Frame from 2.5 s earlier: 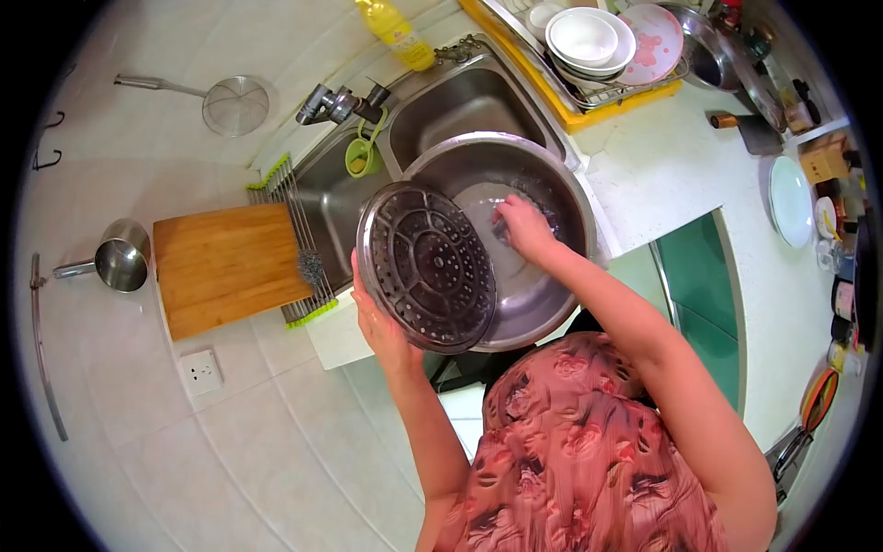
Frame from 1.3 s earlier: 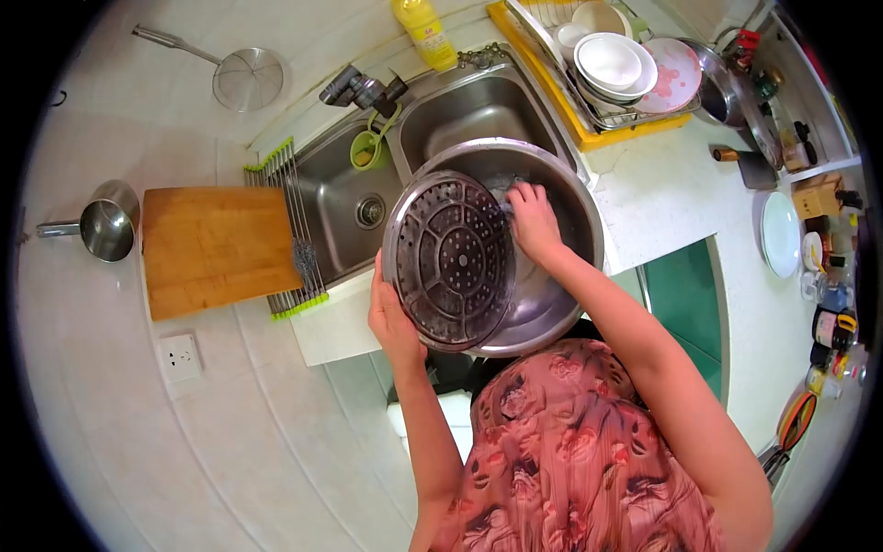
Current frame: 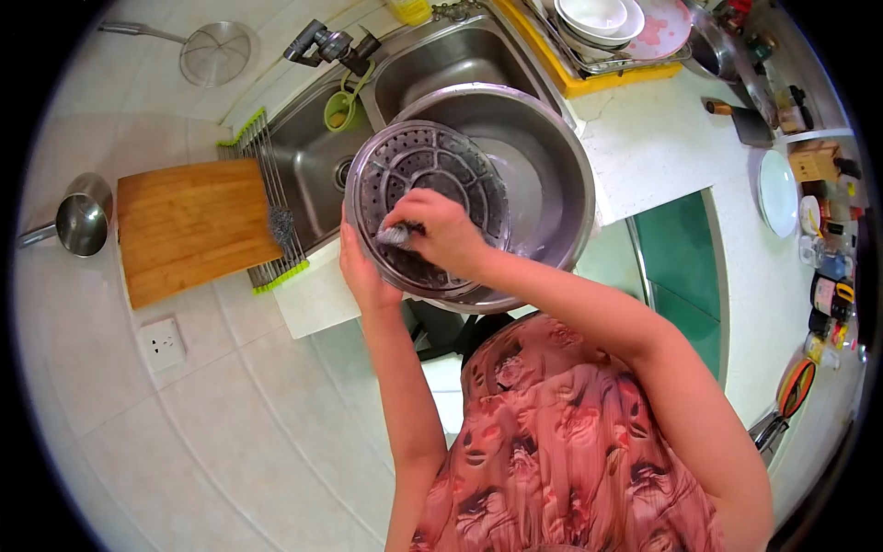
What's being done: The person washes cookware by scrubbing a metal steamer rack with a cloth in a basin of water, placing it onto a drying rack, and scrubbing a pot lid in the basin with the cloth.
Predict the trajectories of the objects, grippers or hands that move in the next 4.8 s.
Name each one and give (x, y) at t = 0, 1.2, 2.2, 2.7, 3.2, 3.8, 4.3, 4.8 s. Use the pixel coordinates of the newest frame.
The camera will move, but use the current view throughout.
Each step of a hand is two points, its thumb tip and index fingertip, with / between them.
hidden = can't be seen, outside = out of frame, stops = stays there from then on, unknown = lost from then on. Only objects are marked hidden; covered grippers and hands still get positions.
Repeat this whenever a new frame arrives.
round perforated metal steamer rack: (428, 207) (427, 197) (457, 207) (448, 207) (431, 207) (441, 205) (442, 207) (420, 221)
small gray dishcloth: (396, 235) (473, 200) (447, 134) (395, 208) (503, 156) (405, 231) (395, 195) (498, 194)
left hand: (345, 224)/(355, 197) (333, 198)/(357, 180) (405, 217)/(392, 199) (431, 231)/(407, 205) (367, 231)/(361, 198) (347, 212)/(376, 185) (360, 236)/(377, 206) (346, 245)/(359, 214)
right hand: (407, 234)/(394, 224) (483, 208)/(472, 192) (458, 127)/(434, 112) (412, 189)/(386, 188) (519, 181)/(507, 160) (424, 234)/(412, 214) (409, 197)/(400, 181) (520, 194)/(504, 182)

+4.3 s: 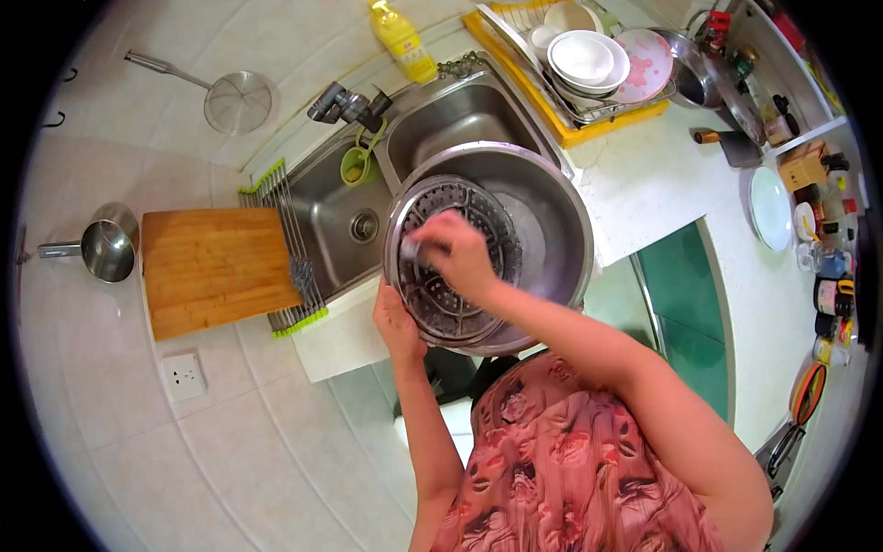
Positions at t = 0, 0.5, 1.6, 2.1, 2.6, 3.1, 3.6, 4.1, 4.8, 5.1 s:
round perforated metal steamer rack: (454, 259) (435, 273) (443, 264) (437, 259) (440, 258) (441, 261) (452, 255) (463, 261) stops
small gray dishcloth: (413, 250) (504, 245) (516, 256) (509, 252) (465, 241) (515, 229) (420, 250) (443, 206) (500, 180) (472, 183)
left hand: (383, 286)/(396, 259) (370, 294)/(380, 266) (362, 269)/(378, 254) (370, 239)/(396, 229) (372, 245)/(400, 235) (374, 249)/(393, 235) (376, 242)/(404, 226) (403, 256)/(410, 235) (396, 260)/(406, 234) (420, 242)/(421, 210)
right hand: (425, 252)/(417, 237) (524, 243)/(509, 233) (529, 263)/(529, 237) (507, 254)/(512, 246) (464, 249)/(472, 231) (519, 235)/(526, 222) (422, 256)/(422, 235) (446, 212)/(444, 190) (500, 187)/(495, 166) (473, 189)/(470, 165)

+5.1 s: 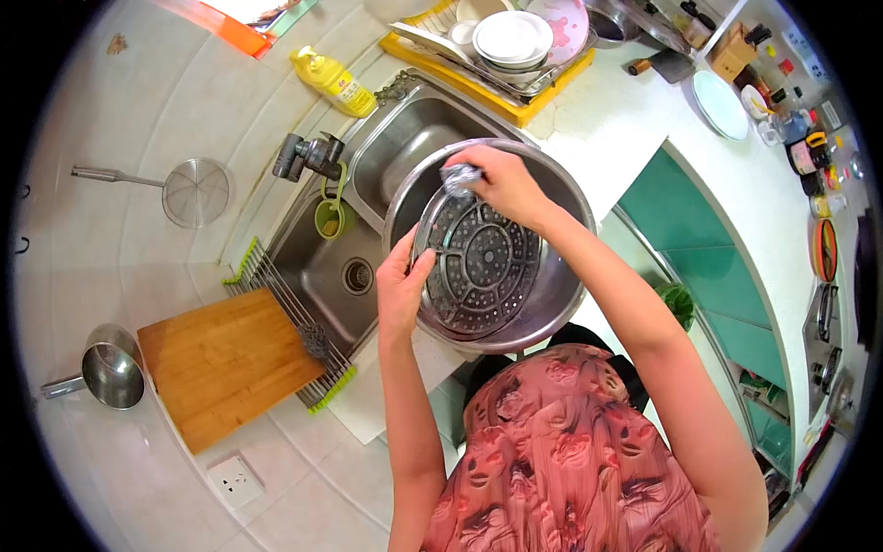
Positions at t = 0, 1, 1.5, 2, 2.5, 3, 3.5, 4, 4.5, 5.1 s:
round perforated metal steamer rack: (477, 258) (485, 256) (485, 253) (479, 255) (478, 255) (479, 254) (439, 252) (457, 247) (458, 250) (453, 244)
small gray dishcloth: (459, 179) (445, 236) (440, 240) (488, 169) (493, 170) (502, 170) (463, 168) (429, 264) (466, 191) (485, 206)
left hand: (432, 253)/(420, 224) (416, 241)/(424, 219) (438, 259)/(422, 230) (451, 269)/(420, 233) (456, 277)/(423, 235) (458, 282)/(424, 242) (424, 305)/(407, 254) (461, 282)/(432, 236) (463, 295)/(428, 243) (373, 265)/(395, 240)
right hand: (463, 185)/(452, 163) (457, 234)/(436, 224) (454, 229)/(438, 224) (494, 169)/(485, 159) (504, 172)/(487, 160) (507, 171)/(497, 160) (474, 171)/(461, 158) (443, 243)/(431, 236) (478, 195)/(466, 178) (487, 212)/(485, 192)

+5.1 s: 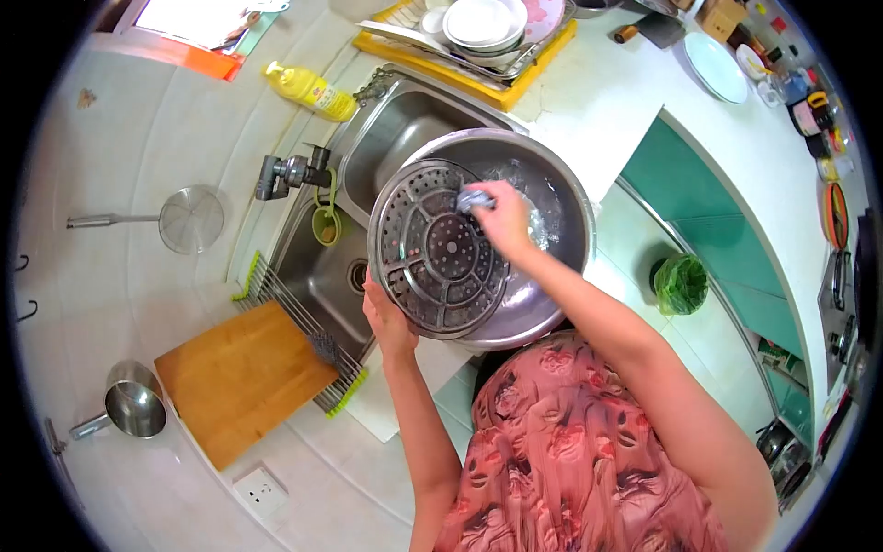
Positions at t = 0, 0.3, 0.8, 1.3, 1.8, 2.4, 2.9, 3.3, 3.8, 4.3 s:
round perforated metal steamer rack: (440, 248) (436, 247) (432, 250) (435, 252) (439, 253) (423, 255) (424, 251) (431, 253) (439, 237) (437, 231)
small gray dishcloth: (473, 201) (461, 208) (468, 191) (453, 176) (425, 184) (516, 234) (422, 287) (432, 317) (522, 220) (504, 267)
left hand: (359, 281)/(382, 250) (365, 282)/(382, 253) (368, 291)/(379, 261) (361, 292)/(382, 263) (360, 283)/(386, 257) (343, 284)/(370, 256) (352, 270)/(380, 248) (359, 266)/(382, 248) (383, 258)/(389, 242) (400, 262)/(395, 246)
right hand: (476, 208)/(471, 187) (465, 213)/(456, 193) (478, 189)/(465, 179) (461, 181)/(450, 165) (439, 191)/(418, 177) (525, 236)/(511, 227) (446, 281)/(417, 289) (447, 314)/(427, 320) (532, 215)/(521, 204) (507, 273)/(505, 257)

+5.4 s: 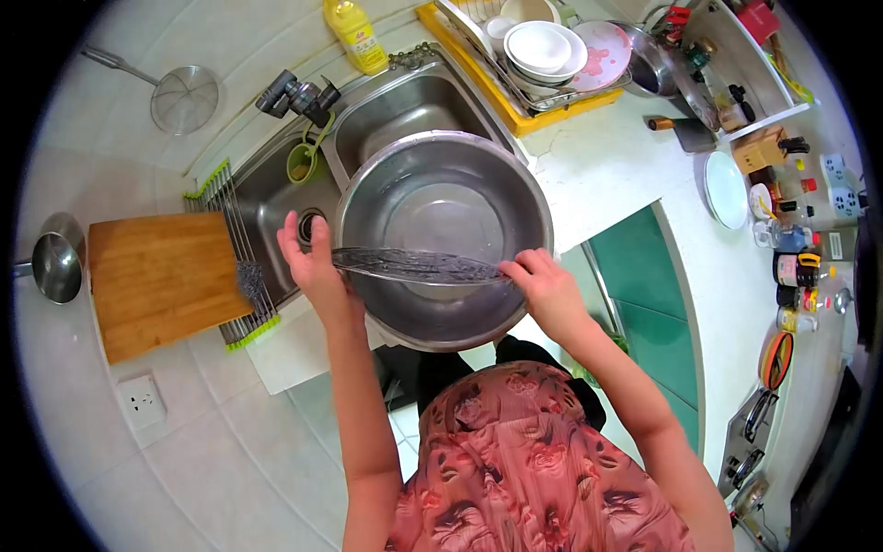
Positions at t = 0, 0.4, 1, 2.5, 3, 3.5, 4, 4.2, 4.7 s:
round perforated metal steamer rack: (418, 266) (390, 277) (386, 273) (384, 259) (391, 252) (423, 250) (419, 249) (417, 249) (410, 251)
small gray dishcloth: (506, 275) (484, 261) (407, 240) (470, 205) (474, 226) (413, 191) (406, 194) (414, 208) (416, 263)
left hand: (311, 224)/(299, 211) (312, 235)/(321, 214) (326, 237)/(328, 212) (335, 246)/(328, 217) (319, 233)/(337, 209) (369, 234)/(356, 205) (365, 241)/(344, 214) (356, 238)/(348, 214) (349, 231)/(348, 208)
right hand: (523, 287)/(507, 268) (501, 263)/(484, 251) (409, 242)/(402, 229) (479, 216)/(481, 193) (474, 230)/(480, 216) (423, 192)/(410, 177) (409, 189)/(410, 174) (424, 204)/(422, 191) (420, 270)/(418, 252)

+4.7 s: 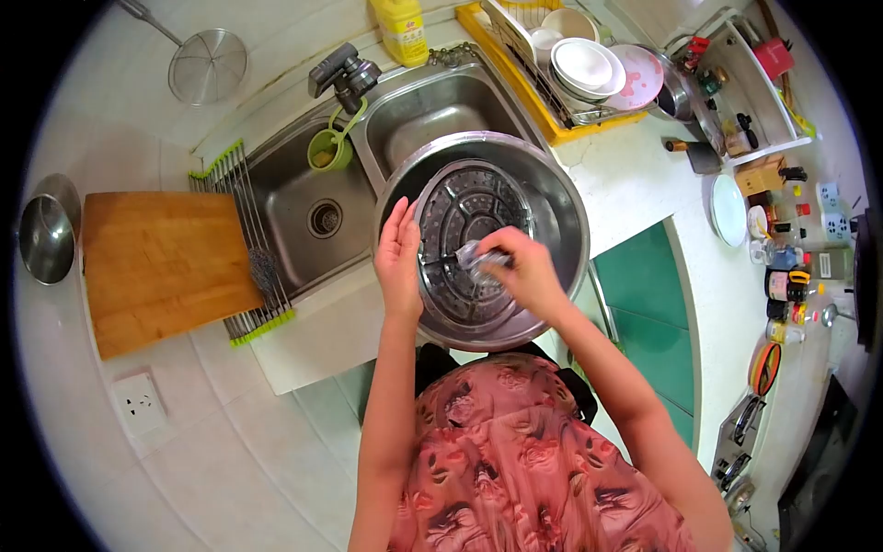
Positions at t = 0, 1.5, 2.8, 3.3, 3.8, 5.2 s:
round perforated metal steamer rack: (472, 248) (456, 240) (449, 226) (453, 225) (458, 225) (465, 231)
small gray dishcloth: (480, 261) (459, 220) (436, 267) (499, 255) (441, 297) (507, 248)
left hand: (411, 223)/(405, 198) (384, 234)/(396, 217) (386, 226)/(390, 208) (388, 227)/(390, 208) (397, 228)/(392, 209) (402, 225)/(412, 211)
right hand: (483, 268)/(484, 250) (458, 219)/(459, 202) (448, 281)/(440, 271) (514, 264)/(509, 253) (444, 306)/(442, 290) (510, 251)/(513, 238)

